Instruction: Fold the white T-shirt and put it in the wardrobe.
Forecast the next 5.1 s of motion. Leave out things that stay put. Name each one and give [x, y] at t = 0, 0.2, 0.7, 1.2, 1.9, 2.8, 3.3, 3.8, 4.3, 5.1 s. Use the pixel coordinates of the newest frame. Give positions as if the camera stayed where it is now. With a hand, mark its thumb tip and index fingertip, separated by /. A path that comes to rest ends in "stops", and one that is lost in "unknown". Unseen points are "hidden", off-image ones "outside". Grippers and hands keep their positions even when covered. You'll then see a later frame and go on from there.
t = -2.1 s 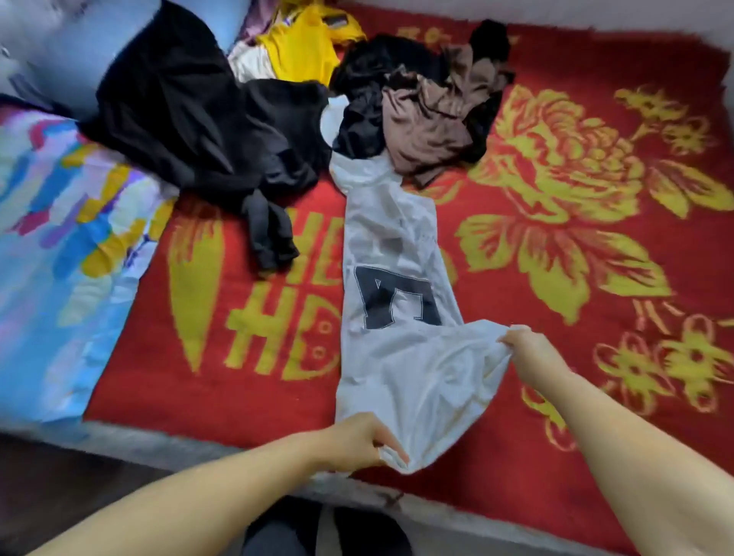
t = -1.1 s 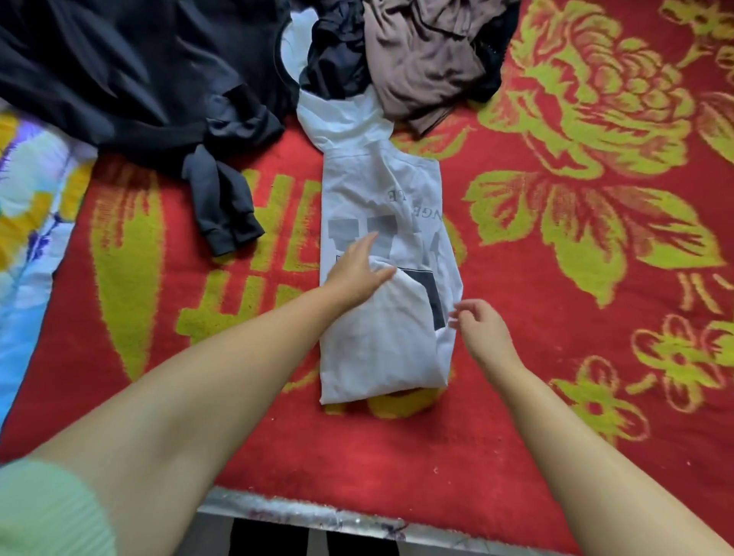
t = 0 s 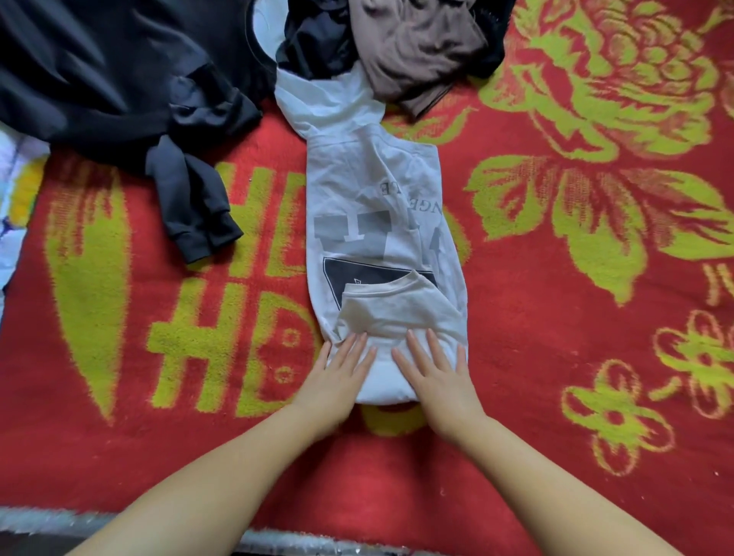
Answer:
white T-shirt with dark print: [387, 275] [379, 311] [373, 335] [367, 325] [372, 296] [259, 296] hidden hidden hidden outside
left hand: [347, 393]/[361, 372] [327, 435]/[359, 399] [328, 319]/[338, 283] [328, 401]/[350, 379] [355, 341]/[366, 281] [243, 311]/[285, 246] outside unknown
right hand: [419, 381]/[396, 345] [427, 432]/[378, 403] [425, 325]/[409, 290] [412, 397]/[382, 362] [388, 350]/[381, 291] [363, 286]/[312, 246] outside unknown

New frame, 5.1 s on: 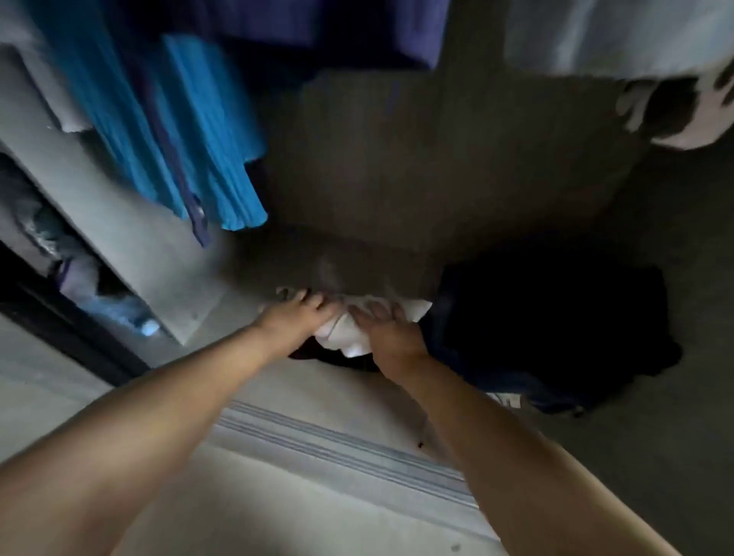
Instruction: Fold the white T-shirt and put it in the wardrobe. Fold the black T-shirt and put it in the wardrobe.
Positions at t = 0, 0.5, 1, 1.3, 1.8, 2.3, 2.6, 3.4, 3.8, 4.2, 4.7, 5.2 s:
white T-shirt with dark print: [347, 322] [374, 324] [391, 303] [391, 303] [391, 303] hidden hidden hidden hidden hidden hidden hidden
left hand: [310, 316]/[341, 294] [335, 351]/[363, 317] [352, 391]/[383, 351] [451, 420]/[486, 375] unknown
right hand: [365, 341]/[350, 302] [399, 351]/[384, 316] [413, 387]/[401, 346] [511, 447]/[506, 412] unknown

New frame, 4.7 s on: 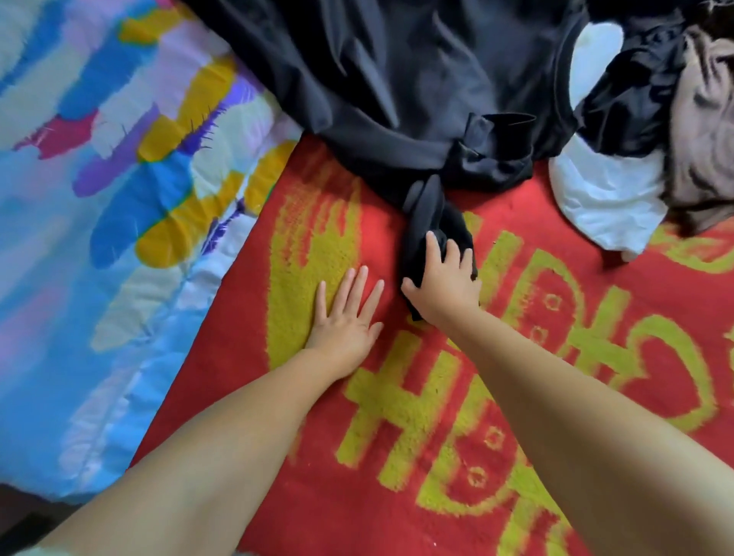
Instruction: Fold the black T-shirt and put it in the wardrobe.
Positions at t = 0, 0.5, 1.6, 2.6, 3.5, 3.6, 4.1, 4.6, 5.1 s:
black long-sleeve shirt with green and white print: [413, 80] [377, 81] [576, 367] outside hidden hidden outside outside hidden
left hand: [377, 316]/[375, 274] [364, 301]/[369, 297] outside unknown
right hand: [406, 277]/[429, 234] [394, 419]/[394, 432] outside unknown

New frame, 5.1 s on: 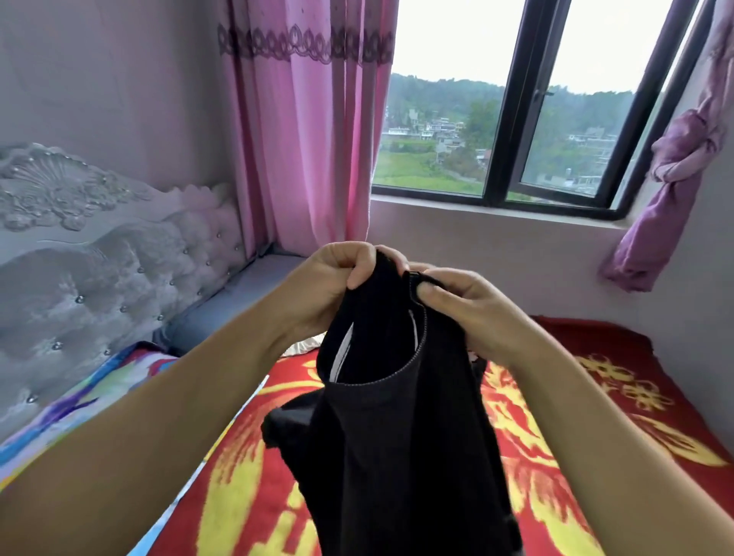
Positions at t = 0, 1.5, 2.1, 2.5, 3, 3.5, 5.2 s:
black long-sleeve shirt with green and white print: [396, 424] [329, 378] [318, 377] [332, 339] [269, 356] [287, 366] hidden
left hand: [376, 298]/[356, 293] [351, 224]/[332, 213] [275, 220]/[263, 203] [290, 182]/[278, 169] [222, 154]/[194, 147] [222, 197]/[220, 200] unknown
right hand: [413, 290]/[393, 289] [395, 351]/[380, 335] [418, 326]/[410, 331] [385, 368]/[379, 361] [375, 404]/[374, 409] [405, 415]/[409, 394] unknown

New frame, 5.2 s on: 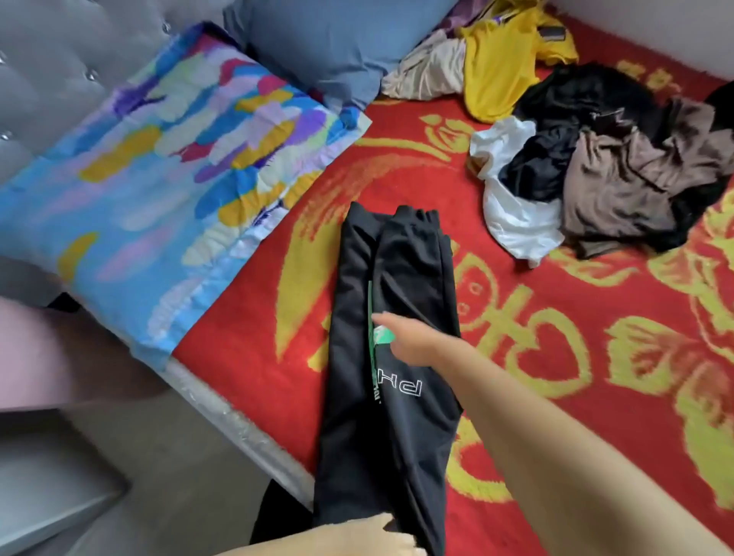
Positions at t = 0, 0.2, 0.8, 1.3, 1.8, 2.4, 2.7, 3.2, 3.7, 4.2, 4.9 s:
black long-sleeve shirt with green and white print: hidden hidden [397, 315] [396, 308] [380, 354] [390, 309] [389, 308] [395, 313] [395, 290] [202, 433] hidden

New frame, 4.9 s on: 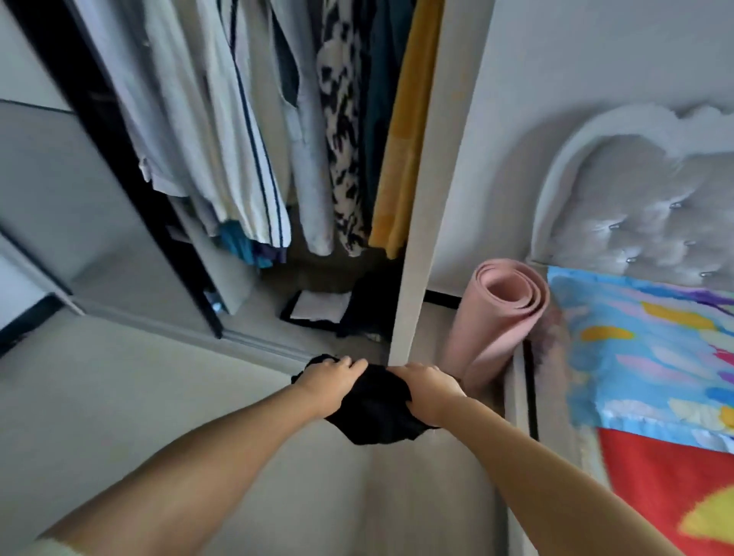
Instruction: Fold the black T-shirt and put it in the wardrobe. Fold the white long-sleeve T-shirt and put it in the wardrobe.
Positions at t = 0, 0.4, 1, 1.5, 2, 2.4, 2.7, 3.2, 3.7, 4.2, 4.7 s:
black long-sleeve shirt with green and white print: [373, 401] [217, 346] [256, 297] [302, 290] [307, 288] [307, 288] [307, 288] hidden hidden hidden hidden
left hand: [332, 385]/[361, 359] [221, 366]/[249, 343] [252, 318]/[265, 309] [297, 305]/[306, 286] [290, 322]/[306, 307] [315, 320]/[334, 310] [316, 316]/[342, 309] [407, 346]/[442, 349] [587, 476]/[640, 487] outside outside
right hand: [407, 391]/[384, 364] [283, 359]/[269, 357] [292, 315]/[281, 307] [321, 307]/[317, 289] [322, 325]/[317, 306] [334, 328]/[339, 313] [344, 327]/[353, 314] [436, 431]/[460, 412] outside outside outside

